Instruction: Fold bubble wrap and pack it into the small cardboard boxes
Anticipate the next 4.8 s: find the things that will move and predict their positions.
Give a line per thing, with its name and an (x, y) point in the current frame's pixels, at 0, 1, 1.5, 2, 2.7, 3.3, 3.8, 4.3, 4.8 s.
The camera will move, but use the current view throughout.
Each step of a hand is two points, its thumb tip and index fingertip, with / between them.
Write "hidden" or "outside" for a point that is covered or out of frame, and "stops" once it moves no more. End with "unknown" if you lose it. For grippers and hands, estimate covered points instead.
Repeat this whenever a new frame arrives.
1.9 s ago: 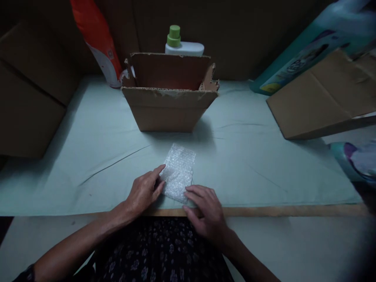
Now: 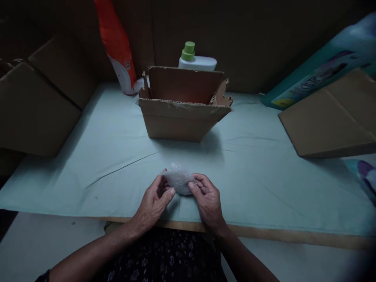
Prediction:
bubble wrap strip: (179, 180) (224, 172) (198, 99) (198, 134) (198, 134) (198, 134) (198, 134) (198, 134) hidden
small cardboard box with red and pink packets: (181, 107) (181, 107) (186, 103) (181, 91) (231, 122) (191, 150) (212, 157) (235, 164) outside
left hand: (176, 188)/(174, 175) (180, 156)/(179, 124) (161, 116)/(168, 116) (153, 116)/(146, 85) (187, 148)/(178, 120) (150, 176)/(143, 153) (208, 251)/(223, 215) (201, 152)/(196, 139) (317, 181)/(312, 160)
right hand: (188, 182)/(187, 179) (232, 162)/(228, 161) (207, 95)/(209, 98) unknown

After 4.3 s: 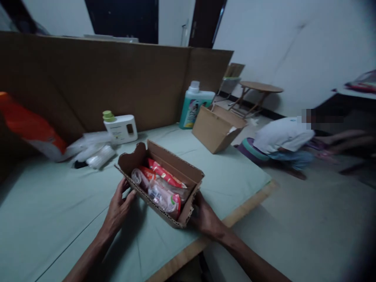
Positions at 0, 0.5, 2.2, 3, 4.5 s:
small cardboard box with red and pink packets: (160, 186) (251, 178) hidden (171, 174) (171, 174)
small cardboard box with red packets: outside outside outside (47, 212) (90, 188)
left hand: (137, 188)/(134, 177) (215, 170)/(208, 157) (91, 212)/(93, 199) outside (57, 229)/(56, 217)
right hand: (180, 218)/(183, 183) (270, 203)/(267, 188) (143, 205)/(138, 203) (125, 214)/(115, 206) (111, 129)/(106, 121)

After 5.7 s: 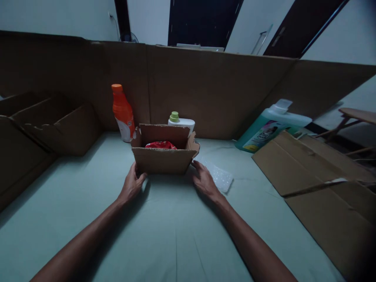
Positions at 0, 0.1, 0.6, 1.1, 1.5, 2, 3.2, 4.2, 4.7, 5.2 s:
bubble wrap strip: (217, 176) (219, 175) (185, 215) (174, 236) (161, 241) (157, 225) (140, 268) (135, 247) (146, 228) outside
left hand: (146, 172)/(141, 160) (144, 182)/(137, 168) (171, 228)/(160, 204) (164, 255)/(155, 215) (157, 204)/(157, 205) (158, 197)/(155, 195) (144, 216)/(144, 198) (118, 277)/(138, 244) (135, 243)/(140, 218) outside/(136, 276)

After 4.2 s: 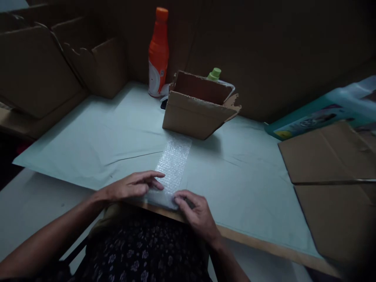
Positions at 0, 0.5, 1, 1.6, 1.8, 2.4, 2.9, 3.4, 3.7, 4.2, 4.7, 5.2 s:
bubble wrap strip: (172, 171) (174, 167) (166, 194) (169, 184) (166, 190) (170, 182) (171, 178) (171, 174) (170, 170) (171, 164) (174, 162) (174, 165)
left hand: (154, 186)/(165, 175) (158, 177)/(163, 162) (154, 203)/(165, 191) (169, 274)/(181, 247) (143, 232)/(159, 226) (157, 220)/(162, 218) (162, 194)/(165, 177) (160, 205)/(166, 185) (156, 196)/(165, 190) (162, 191)/(167, 179) (166, 176)/(168, 166) (166, 172)/(168, 161)
right hand: (175, 198)/(170, 200) (184, 181)/(183, 171) (185, 165)/(179, 159) (173, 152)/(174, 140) (172, 151)/(173, 140) (172, 151)/(173, 140) (182, 155)/(181, 144) (175, 209)/(169, 205) (181, 200)/(176, 194) (177, 190)/(172, 185) (176, 186)/(173, 176) (177, 186)/(175, 175)

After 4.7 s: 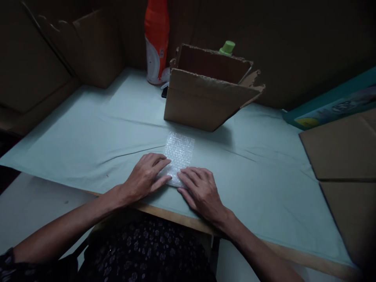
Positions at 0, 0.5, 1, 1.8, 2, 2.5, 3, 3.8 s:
small cardboard box with red packets: (209, 90) (209, 90) (209, 90) (209, 90) (209, 90) (215, 91) (216, 84) (206, 97)
bubble wrap strip: (177, 159) (178, 163) (175, 163) (192, 179) (202, 176) (301, 78) (232, 92) (234, 91)
left hand: (168, 175)/(171, 164) (169, 171)/(171, 158) (167, 158)/(167, 148) (182, 174)/(181, 150) (193, 136)/(199, 103) (184, 99)/(193, 99) (186, 93)/(194, 93) (191, 108)/(184, 89)
right hand: (181, 186)/(177, 175) (181, 187)/(179, 174) (180, 179)/(177, 165) (203, 182)/(198, 162) (210, 173)/(204, 173) (312, 75)/(301, 75) (231, 93)/(225, 92) (232, 118)/(231, 117)

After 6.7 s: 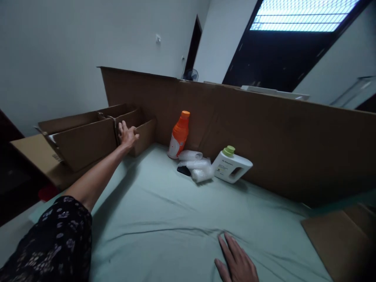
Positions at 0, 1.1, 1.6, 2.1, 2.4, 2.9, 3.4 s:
small cardboard box with rice cracker bag: (136, 132) (179, 209) (176, 217) (183, 218) (187, 219) (199, 230) (200, 222)
bubble wrap strip: (191, 156) (191, 157) (260, 209) (281, 256) (281, 256) hidden hidden
left hand: (139, 134)/(137, 130) (140, 226)/(149, 217) (135, 230)/(143, 218) unknown
right hand: (220, 260)/(218, 237) (201, 159)/(195, 159) (277, 221)/(275, 217) (244, 271)/(238, 236) (233, 258)/(220, 234) (195, 159)/(193, 159) (206, 167)/(201, 165)

